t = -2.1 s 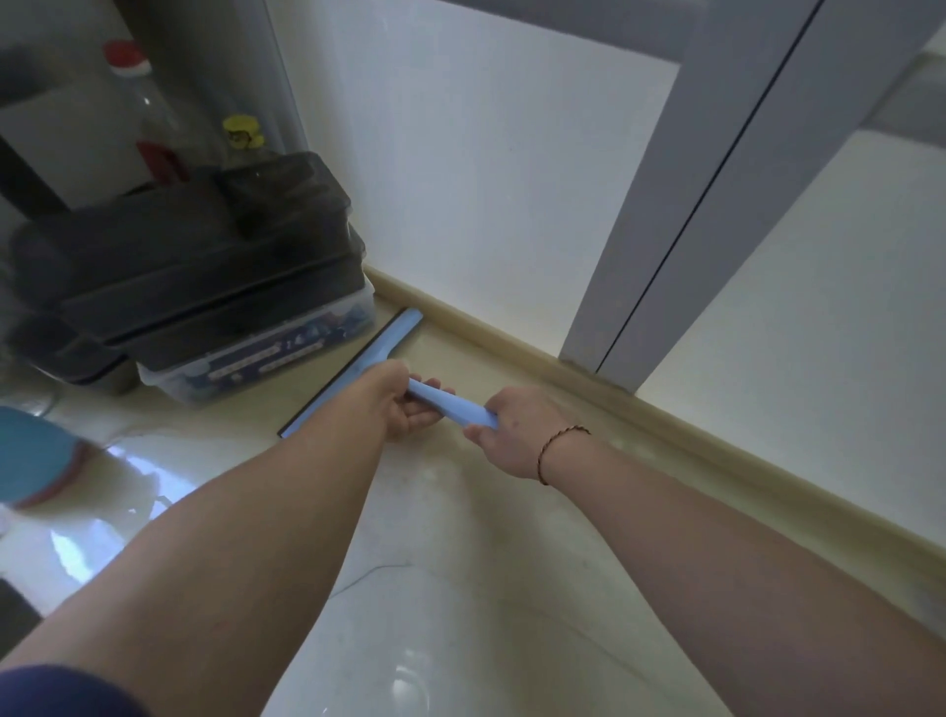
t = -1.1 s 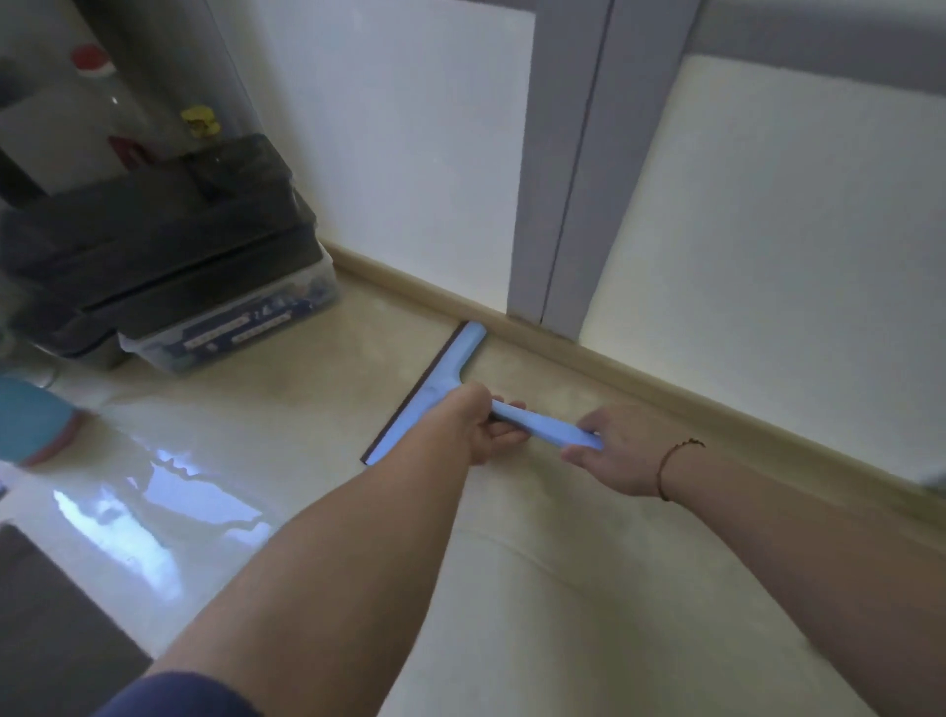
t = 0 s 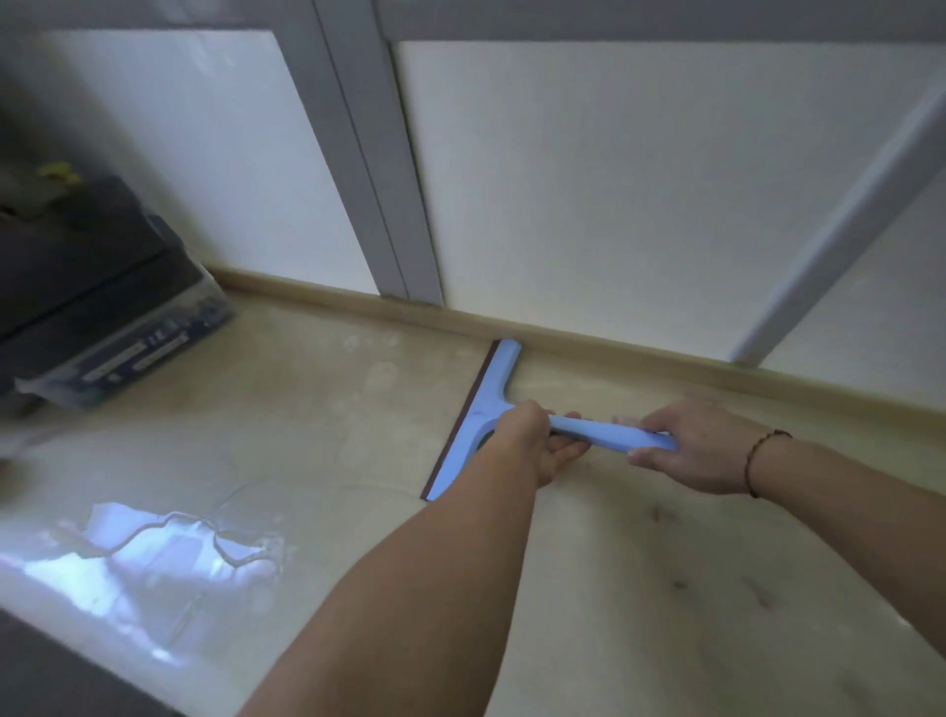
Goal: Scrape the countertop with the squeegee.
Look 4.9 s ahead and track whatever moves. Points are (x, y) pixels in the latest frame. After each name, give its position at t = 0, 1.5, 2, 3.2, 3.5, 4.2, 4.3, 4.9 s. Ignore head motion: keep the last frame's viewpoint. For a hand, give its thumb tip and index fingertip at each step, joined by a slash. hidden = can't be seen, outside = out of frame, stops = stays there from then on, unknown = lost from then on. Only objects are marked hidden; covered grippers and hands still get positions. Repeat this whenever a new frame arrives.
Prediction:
light blue squeegee: (517, 418) (867, 507) outside outside outside outside outside outside
left hand: (543, 418)/(558, 413) (914, 516)/(901, 509) outside outside outside outside outside outside
right hand: (622, 447)/(631, 436) outside outside outside outside outside outside outside

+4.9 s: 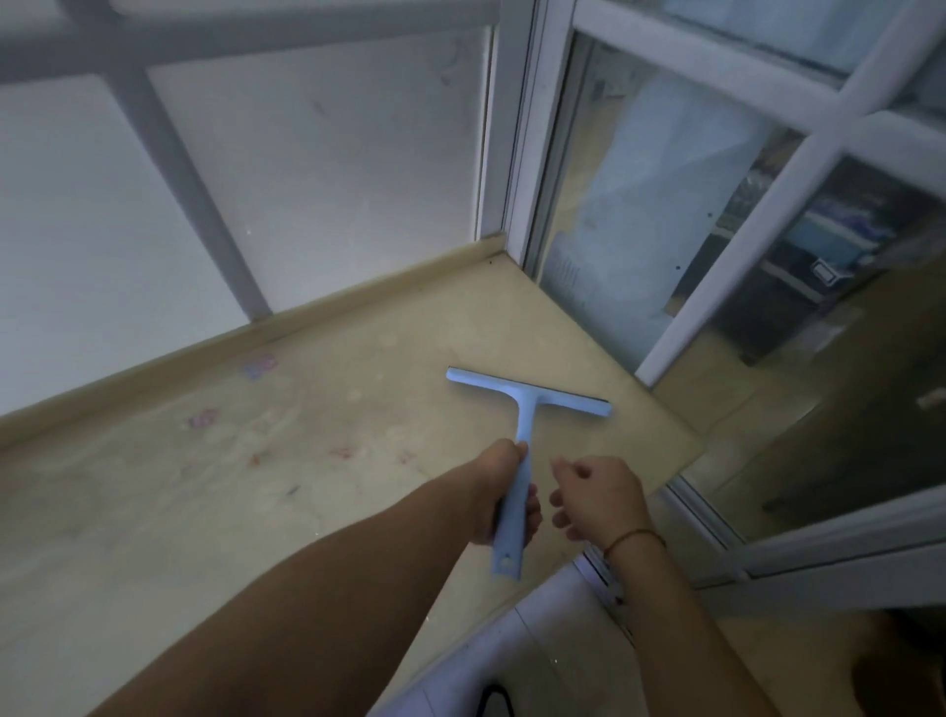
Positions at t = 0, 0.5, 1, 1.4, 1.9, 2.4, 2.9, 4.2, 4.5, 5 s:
light blue squeegee: (526, 417) (511, 429) (420, 483) (318, 553) (301, 573) (258, 612) outside outside outside outside
left hand: (527, 452)/(528, 494) (494, 460)/(485, 504) (387, 521)/(357, 577) (277, 592)/(230, 666) (260, 617)/(235, 695) (218, 659)/outside outside outside outside outside
right hand: (555, 456)/(556, 496) (505, 422)/(496, 443) (406, 486)/(393, 512) (315, 552)/(300, 578) (299, 566)/(285, 593) (264, 604)/(246, 636) (92, 701)/outside outside (45, 716)/outside outside

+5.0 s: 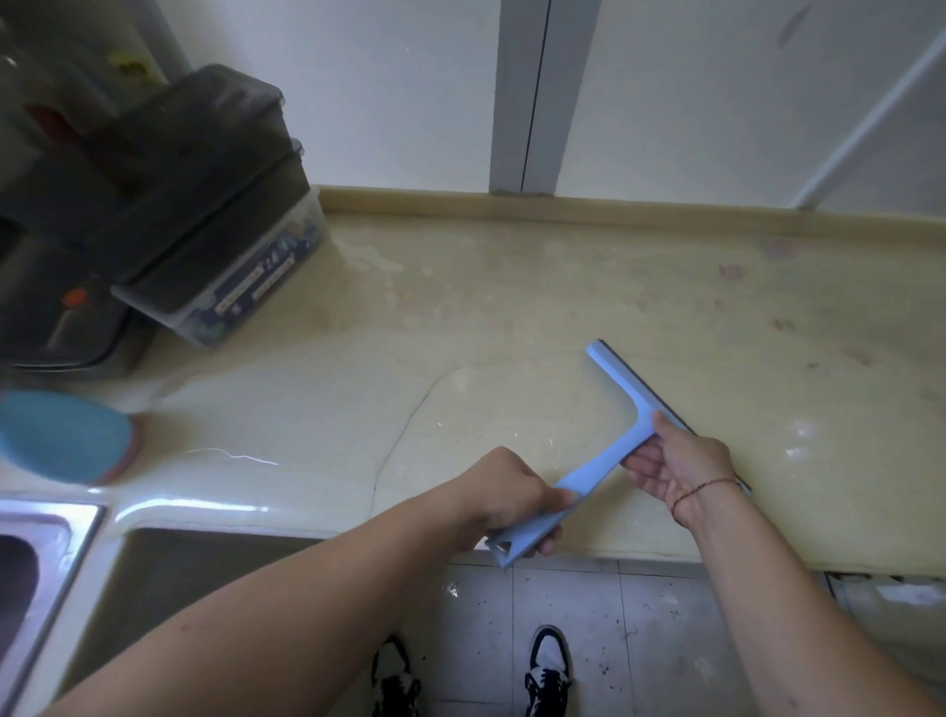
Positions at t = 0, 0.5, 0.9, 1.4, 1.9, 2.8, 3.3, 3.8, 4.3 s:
light blue squeegee: (636, 435) (540, 433) (525, 439) (502, 465) (515, 494) (460, 432) (368, 410) (360, 490) (258, 408)
left hand: (572, 498)/(551, 528) (470, 508)/(457, 545) (460, 519)/(448, 565) (450, 575)/(450, 616) (503, 639)/(506, 686) (469, 567)/(487, 600) (366, 516)/(380, 554) (350, 635)/(362, 674) (242, 517)/(252, 559)
right hand: (649, 412)/(631, 437) (554, 410)/(540, 437) (543, 415)/(529, 443) (514, 437)/(505, 470) (515, 465)/(515, 505) (459, 394)/(466, 435) (378, 378)/(383, 413) (373, 459)/(383, 505) (280, 370)/(285, 407)

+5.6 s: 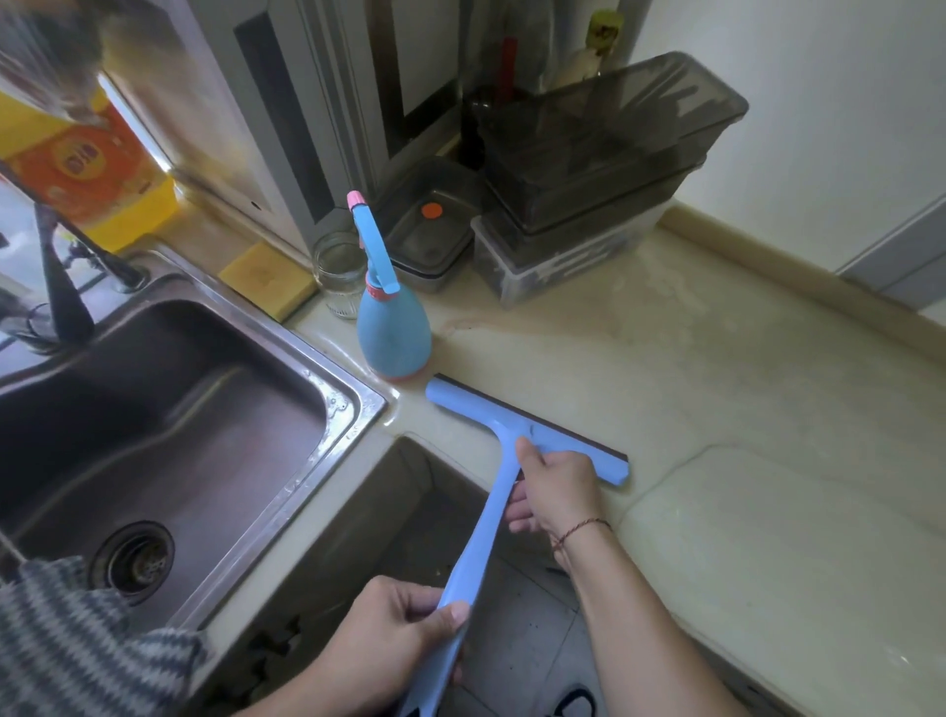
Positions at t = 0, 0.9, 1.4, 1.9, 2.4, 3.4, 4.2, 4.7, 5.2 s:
light blue squeegee: (507, 472) (780, 400) (760, 439) (750, 568) (865, 564) outside outside outside outside
left hand: (470, 598)/(464, 646) (747, 490)/(747, 517) (743, 541)/(740, 566) outside outside outside outside outside outside
right hand: (521, 437)/(509, 478) (785, 366)/(770, 399) (750, 405)/(744, 440) (740, 522)/(725, 566) (847, 522)/(822, 563) outside outside outside outside

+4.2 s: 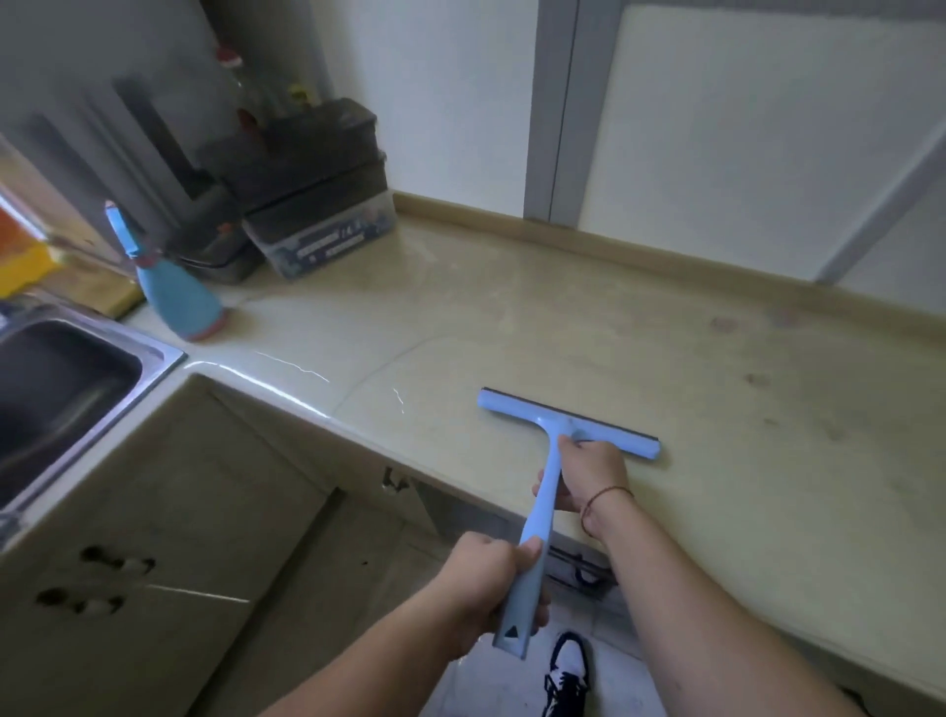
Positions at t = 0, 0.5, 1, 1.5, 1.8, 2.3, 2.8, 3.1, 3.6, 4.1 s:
light blue squeegee: (554, 458) (628, 404) (766, 299) (746, 373) (740, 478) (749, 541) (827, 479) (918, 349) (911, 375) (917, 555)
left hand: (540, 547)/(532, 580) (606, 494)/(612, 530) (781, 344)/(776, 366) (765, 431)/(765, 460) (765, 576)/(752, 607) (778, 653)/(758, 687) (877, 585)/(884, 625) outside outside outside
right hand: (560, 444)/(548, 463) (627, 390)/(616, 408) (755, 288)/(744, 301) (733, 361)/(727, 378) (727, 457)/(722, 479) (739, 509)/(731, 530) (798, 450)/(800, 473) (889, 334)/(890, 351) (883, 364)/(875, 377) (888, 529)/(883, 556)

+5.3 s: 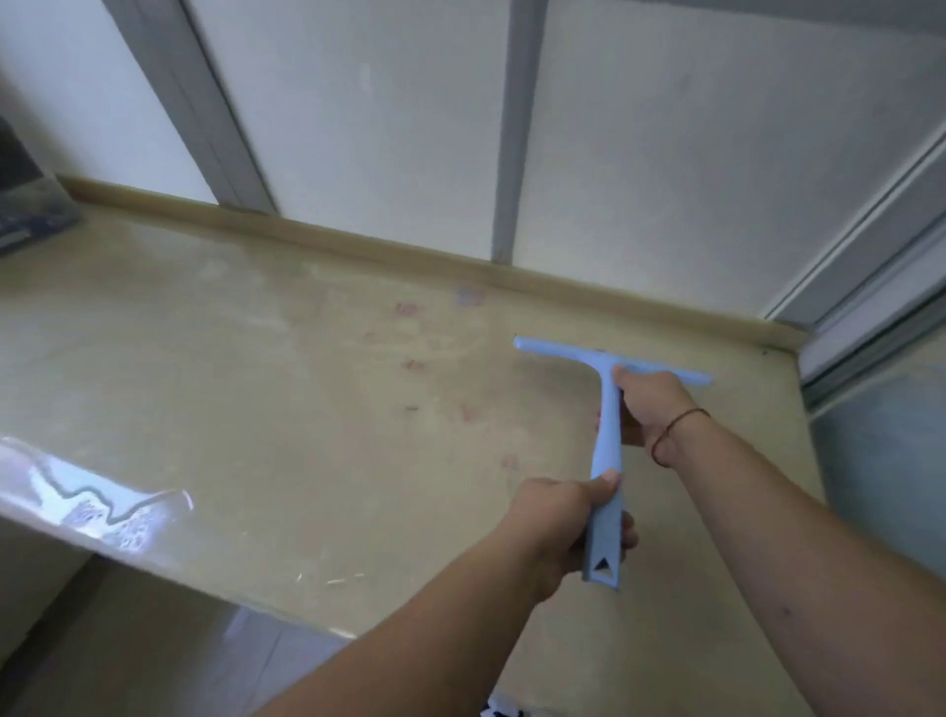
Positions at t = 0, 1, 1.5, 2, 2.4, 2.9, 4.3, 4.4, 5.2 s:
light blue squeegee: (610, 396) (624, 459) (611, 640) (654, 641) (744, 366) (734, 411) hidden hidden hidden
left hand: (619, 479)/(620, 513) (645, 554)/(638, 586) outside outside (775, 431)/(778, 465) (783, 495)/(777, 524) unknown
right hand: (612, 372)/(606, 394) (621, 431)/(617, 450) (612, 596)/(602, 629) (644, 590)/(639, 636) (737, 345)/(732, 361) (724, 389)/(732, 411) unknown

